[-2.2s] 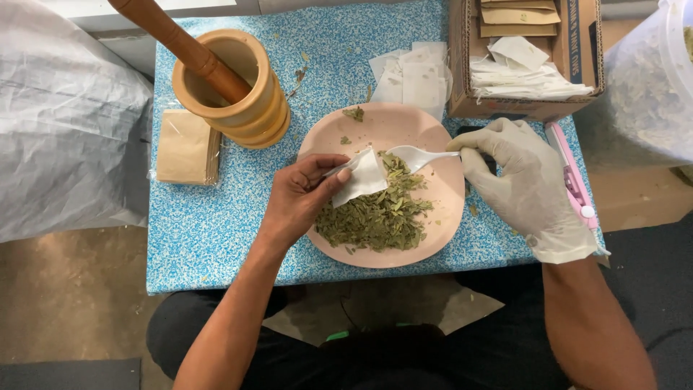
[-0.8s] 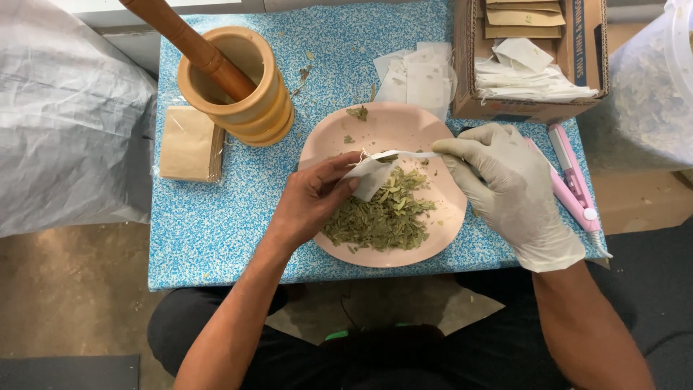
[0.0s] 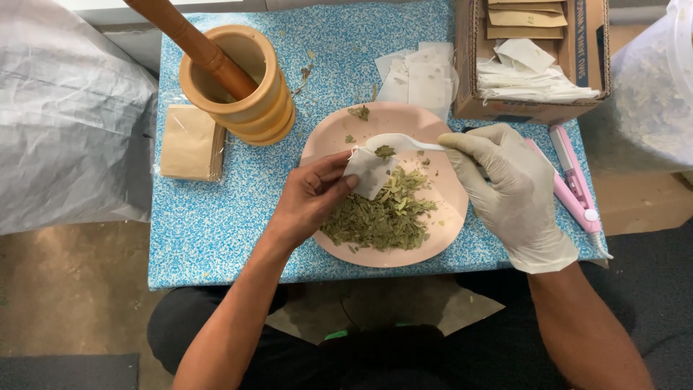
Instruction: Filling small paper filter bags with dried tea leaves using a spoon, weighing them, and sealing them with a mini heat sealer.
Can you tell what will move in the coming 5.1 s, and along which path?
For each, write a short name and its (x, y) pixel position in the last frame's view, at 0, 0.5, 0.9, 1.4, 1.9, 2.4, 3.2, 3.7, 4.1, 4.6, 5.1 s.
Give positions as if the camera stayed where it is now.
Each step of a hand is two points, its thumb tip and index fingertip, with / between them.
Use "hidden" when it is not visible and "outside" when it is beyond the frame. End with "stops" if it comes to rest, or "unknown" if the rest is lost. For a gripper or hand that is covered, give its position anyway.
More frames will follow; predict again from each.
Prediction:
white paper tea filter bag: (368, 172) (368, 173) (368, 172) (363, 168) (367, 171) (372, 173) (383, 176) (382, 174) (384, 174) (381, 175) (390, 161)
white plastic spoon: (409, 143) (410, 141) (416, 134) (414, 152) (401, 171) (404, 178) hidden hidden hidden hidden hidden
left hand: (356, 182)/(361, 153) (356, 182)/(361, 155) (355, 183)/(360, 155) (349, 176)/(353, 150) (353, 176)/(357, 152) (356, 179)/(358, 154) (366, 182)/(367, 157) (374, 181)/(382, 161) (371, 180)/(377, 160) (366, 175)/(368, 163) (361, 172)/(365, 148)
right hand: (453, 150)/(447, 137) (453, 149)/(446, 137) (460, 144)/(450, 133) (442, 154)/(438, 147) (417, 172)/(419, 168) (416, 179)/(418, 175) (408, 174)/(404, 165) (405, 172)/(398, 167) (405, 176)/(403, 165) (401, 177)/(399, 162) (417, 161)/(417, 154)

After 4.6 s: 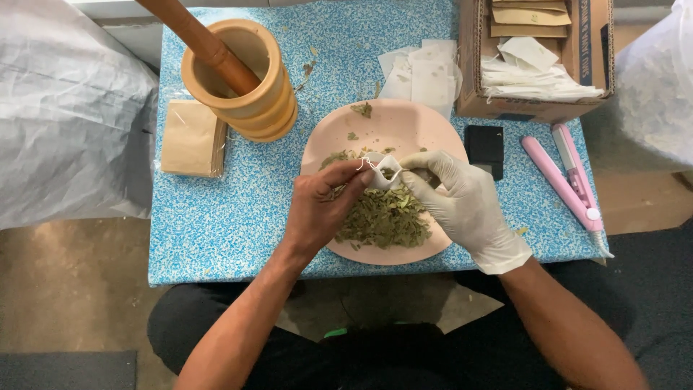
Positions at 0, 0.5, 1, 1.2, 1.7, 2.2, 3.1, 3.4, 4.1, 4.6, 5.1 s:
white paper tea filter bag: (384, 172) (394, 158) (390, 162) (386, 158) (396, 157) (389, 171) (356, 147) (356, 147) (367, 154) (385, 170) (389, 172)
left hand: (370, 173)/(372, 161) (365, 169)/(369, 145) (371, 184)/(368, 133) (369, 181)/(361, 128) (373, 178)/(363, 166) (372, 178)/(368, 149) (341, 161)/(341, 147) (342, 160)/(340, 145) (348, 162)/(344, 147) (365, 179)/(361, 160) (369, 181)/(367, 164)
right hand: (404, 175)/(403, 160) (421, 159)/(422, 152) (417, 160)/(414, 152) (404, 169)/(408, 156) (410, 166)/(413, 163) (410, 170)/(411, 165) (536, 163)/(508, 157) (526, 177)/(504, 167) (506, 143)/(488, 136) (403, 179)/(399, 135) (402, 164)/(402, 157)

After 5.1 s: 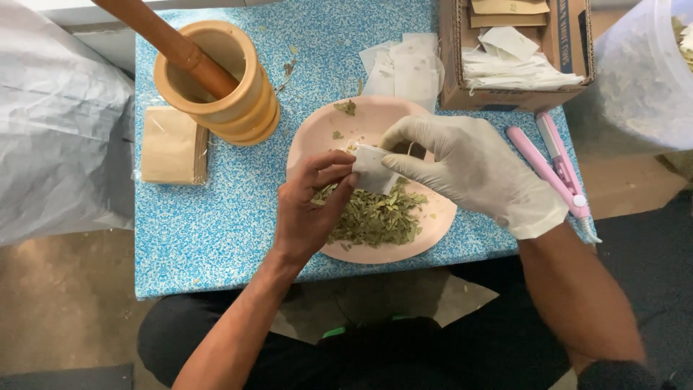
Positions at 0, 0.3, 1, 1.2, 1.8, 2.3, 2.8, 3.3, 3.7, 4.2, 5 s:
white paper tea filter bag: (375, 169) (373, 160) (358, 189) (365, 165) (498, 123) (481, 133) (481, 136) (487, 137) stops
left hand: (355, 180)/(352, 162) (351, 175)/(348, 151) (347, 178)/(354, 156) (341, 169)/(355, 151) (290, 147)/(302, 131) (292, 156)/(302, 140) (291, 156)/(299, 137) (290, 157)/(298, 139) (294, 157)/(301, 137) (305, 165)/(312, 145) (313, 171)/(321, 149)
right hand: (387, 160)/(387, 153) (384, 151)/(379, 143) (377, 170)/(362, 158) (390, 154)/(385, 141) (522, 117)/(524, 110) (508, 129)/(504, 120) (529, 130)/(500, 133) (553, 121)/(541, 119) (556, 143)/(560, 131) (527, 133)/(524, 131) (546, 117)/(537, 118)

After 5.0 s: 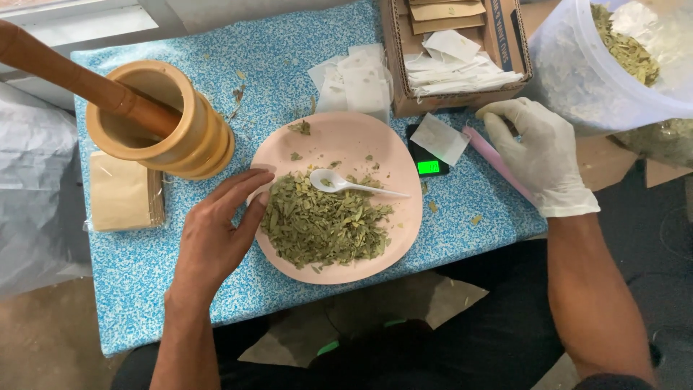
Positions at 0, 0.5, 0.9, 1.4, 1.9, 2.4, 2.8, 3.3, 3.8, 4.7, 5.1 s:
white paper tea filter bag: (440, 140) (440, 140) (440, 140) (440, 140) (435, 137) (423, 143) (324, 220) (318, 198) (316, 223) (333, 196) (330, 202)
left hand: (266, 199)/(272, 174) (264, 197)/(271, 174) (263, 199)/(269, 173) (261, 198)/(268, 173) (260, 200)/(266, 174) (277, 197)/(284, 174) (310, 227)/(320, 196) (305, 208)/(306, 196) (292, 204)/(289, 193) (316, 227)/(317, 188) (315, 219)/(307, 169)
right hand: (490, 115)/(482, 117) (482, 120)/(486, 120) (469, 138)/(494, 138) (477, 158)/(470, 139) (465, 150)/(464, 140) (439, 132)/(427, 133) (329, 213)/(316, 202) (321, 193)/(317, 181) (318, 209)/(315, 202) (339, 185)/(340, 186) (334, 191)/(336, 189)

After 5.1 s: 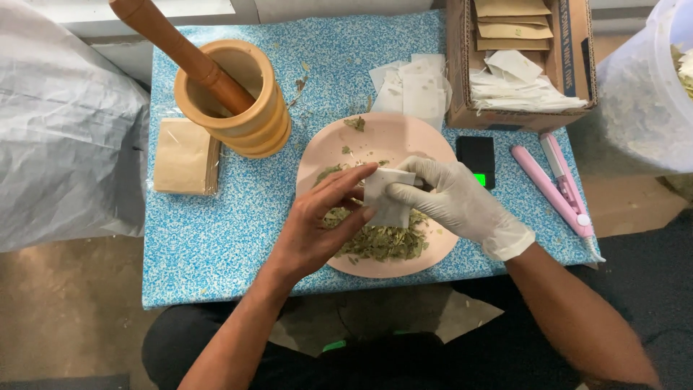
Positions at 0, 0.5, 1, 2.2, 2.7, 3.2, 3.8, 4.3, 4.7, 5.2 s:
white paper tea filter bag: (388, 197) (382, 196) (370, 186) (365, 181) (366, 183) (371, 186) (369, 192) (375, 193) stops
pink mini heat sealer: (558, 187) (558, 187) (558, 187) (563, 180) (553, 182) (472, 183) (407, 177) (401, 177) stops
left hand: (370, 212)/(373, 162) (364, 204)/(365, 154) (357, 197)/(354, 150) (353, 194)/(345, 146) (353, 195)/(347, 147) (356, 199)/(353, 152) (357, 198)/(354, 152) (356, 199)/(360, 151) stops
right hand: (387, 189)/(389, 187) (396, 182)/(390, 182) (528, 152)/(537, 146) (536, 185)/(572, 185) (538, 191)/(537, 140) (470, 179)/(452, 139) (412, 188)/(400, 162) (389, 189)/(385, 166) (388, 191)/(383, 169) (384, 189)/(380, 170)

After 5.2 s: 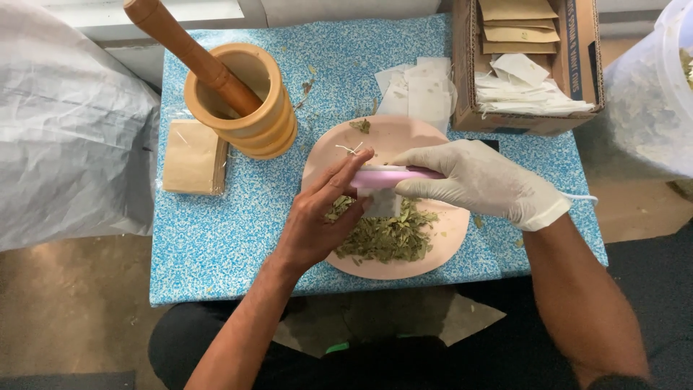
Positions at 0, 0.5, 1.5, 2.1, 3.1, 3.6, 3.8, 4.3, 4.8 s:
white paper tea filter bag: (380, 195) (377, 194) (370, 190) (369, 187) (366, 184) (364, 184) (364, 184) (362, 184) (359, 186)
pink mini heat sealer: (402, 178) (396, 179) (387, 175) (387, 173) stops
left hand: (364, 198)/(366, 151) (368, 196)/(358, 145) (356, 191)/(352, 159) (356, 190)/(351, 158) (350, 180)/(357, 170) (356, 183)/(359, 170) (359, 185)/(363, 172) (362, 189)/(363, 172) (363, 195)/(363, 175)
right hand: (389, 189)/(385, 171) (387, 196)/(382, 170) (382, 195)/(371, 158) (384, 191)/(372, 155) (385, 185)/(376, 151) (384, 183)/(379, 150) (384, 183)/(379, 151) (384, 184)/(376, 152) (383, 188)/(371, 153)

